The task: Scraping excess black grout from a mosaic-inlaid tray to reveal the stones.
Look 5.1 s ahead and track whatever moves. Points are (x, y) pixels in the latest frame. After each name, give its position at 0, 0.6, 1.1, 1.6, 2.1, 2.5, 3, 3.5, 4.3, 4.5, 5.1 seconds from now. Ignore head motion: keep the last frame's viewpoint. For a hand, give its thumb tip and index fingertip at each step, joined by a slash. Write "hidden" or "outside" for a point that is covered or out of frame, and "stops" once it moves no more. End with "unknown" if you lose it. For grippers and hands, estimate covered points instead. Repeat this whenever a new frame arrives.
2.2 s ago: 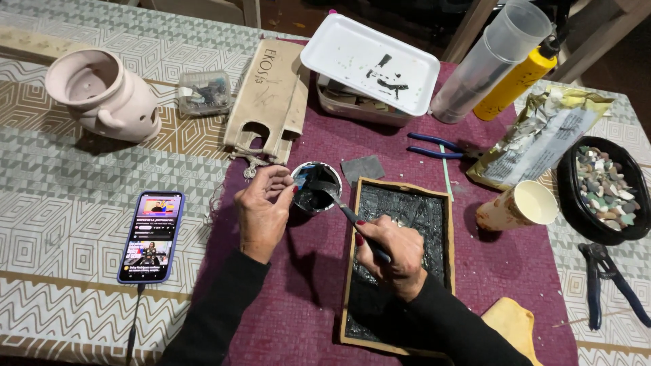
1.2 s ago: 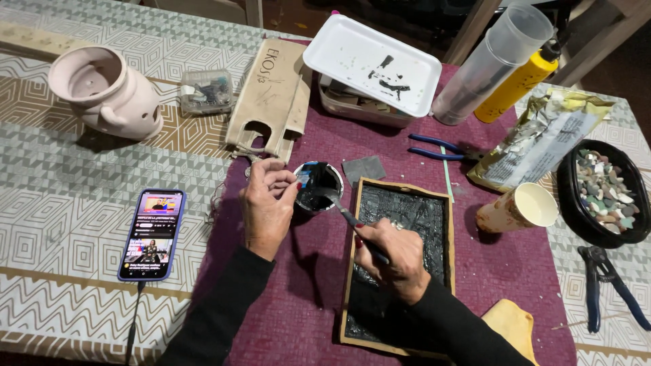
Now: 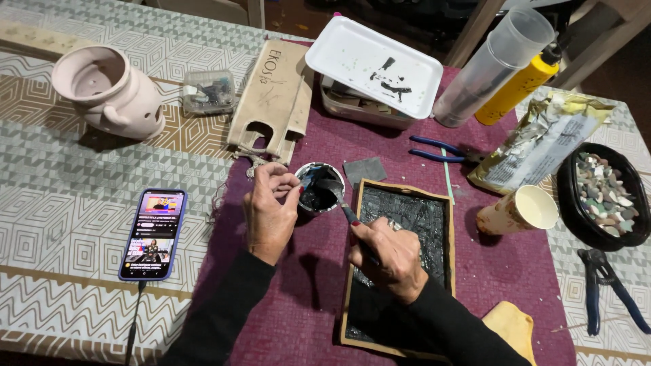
metal spoon with dark handle: (348, 212) (346, 215) (340, 206) (338, 197) stops
blue plastic scraper card: (309, 178) (307, 170) (304, 166) (321, 173) (456, 236) (452, 255) (435, 263) (410, 311) (395, 268) (405, 273) (389, 287)
left hand: (300, 187)/(285, 170) (296, 182)/(270, 166) (293, 175)/(267, 166) (305, 175)/(303, 176) (449, 268)/(444, 267) (445, 276)/(444, 275) (436, 288)/(440, 285) (370, 232)/(369, 232) (341, 228)/(356, 217) (342, 236)/(359, 219) (344, 233)/(358, 222)
right hand: (353, 237)/(350, 228) (354, 231)/(351, 223) (343, 211)/(343, 203) (381, 196)/(382, 182) (466, 270)/(458, 261) (463, 278)/(463, 272) (457, 278)/(444, 273) (433, 314)/(425, 309) (411, 270)/(408, 266) (419, 278)/(417, 276) (405, 289)/(404, 290)

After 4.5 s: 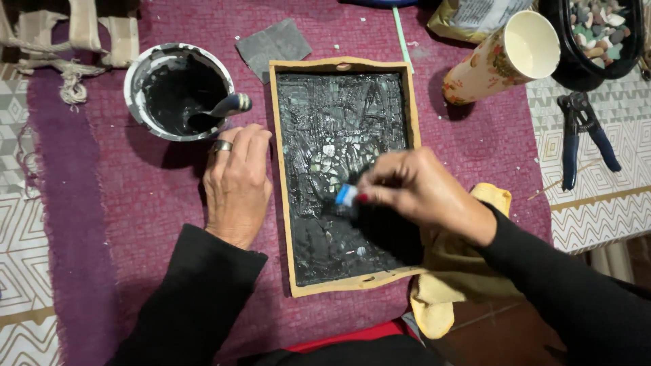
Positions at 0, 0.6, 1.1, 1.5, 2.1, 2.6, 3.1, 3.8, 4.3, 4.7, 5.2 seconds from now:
blue plastic scraper card: (345, 198) (327, 221) (312, 226) (306, 268) (302, 218) (307, 257) (320, 163) (345, 177) (366, 244) (388, 248) (387, 253)
right hand: (363, 200)/(361, 198) (348, 218)/(346, 221) (330, 227)/(330, 229) (322, 255)/(322, 260) (321, 212)/(318, 211) (324, 248)/(322, 248) (339, 165)/(342, 159) (362, 183)/(362, 178) (377, 231)/(378, 232) (396, 231)/(396, 236) (401, 239)/(401, 242)

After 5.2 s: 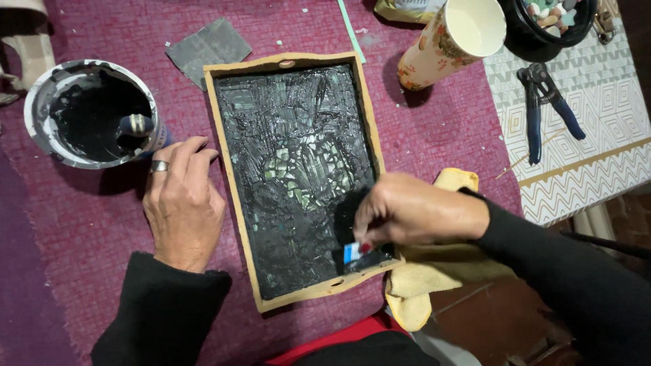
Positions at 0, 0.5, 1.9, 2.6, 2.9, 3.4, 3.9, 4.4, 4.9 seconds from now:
blue plastic scraper card: (352, 254) (361, 249) (325, 196) (344, 234) (336, 220) (319, 239) (307, 251) (309, 252) (309, 243)
left hand: (198, 166)/(216, 156) (192, 177)/(207, 152) (193, 177)/(208, 153) (192, 178)/(207, 153) (194, 168)/(213, 152) (195, 164)/(214, 151) (199, 165)/(214, 152) (201, 168)/(216, 151) (200, 175)/(208, 147)
right hand: (365, 238)/(365, 242) (378, 236)/(371, 233) (344, 182)/(341, 186) (359, 218)/(354, 218) (354, 212)/(358, 215) (339, 225)/(339, 227) (325, 236)/(323, 238) (330, 241)/(329, 238) (335, 241)/(331, 235)

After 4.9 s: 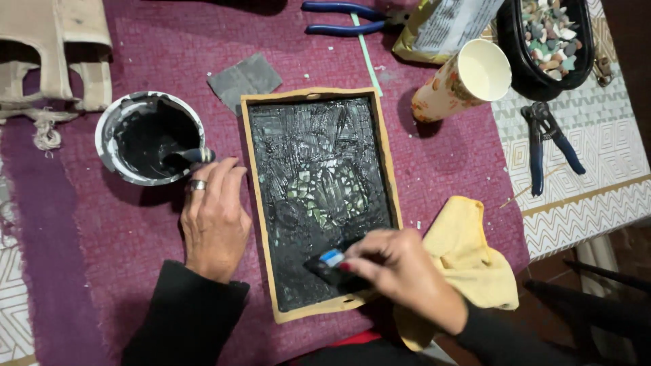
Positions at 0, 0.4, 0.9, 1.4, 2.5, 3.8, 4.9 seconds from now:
blue plastic scraper card: (329, 261) (353, 220) (352, 216) (348, 208) (338, 201) (318, 209) (352, 226)
left hand: (232, 193)/(241, 168) (231, 195)/(239, 168) (237, 189)/(241, 166) (238, 185)/(240, 169) (245, 173)/(243, 167) (236, 189)/(242, 170) (231, 187)/(240, 169)
right hand: (353, 260)/(349, 255) (369, 229)/(365, 222) (366, 224)/(364, 217) (362, 215)/(359, 207) (348, 208)/(351, 206) (338, 211)/(335, 206) (385, 218)/(366, 210)

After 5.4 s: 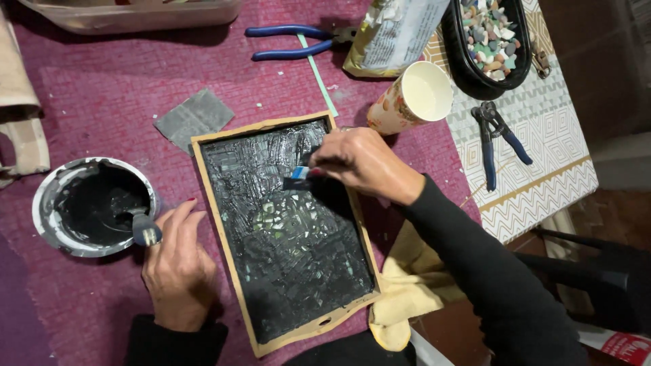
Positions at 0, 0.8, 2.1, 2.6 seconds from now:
blue plastic scraper card: (299, 177) (305, 173) (308, 181) (305, 148)
left hand: (187, 238)/(198, 215) (187, 238)/(199, 213) (195, 236)/(203, 213) (201, 243)/(204, 212)
right hand: (320, 172)/(316, 168) (317, 158)/(317, 159) (323, 194)/(316, 189) (315, 163)/(313, 159)

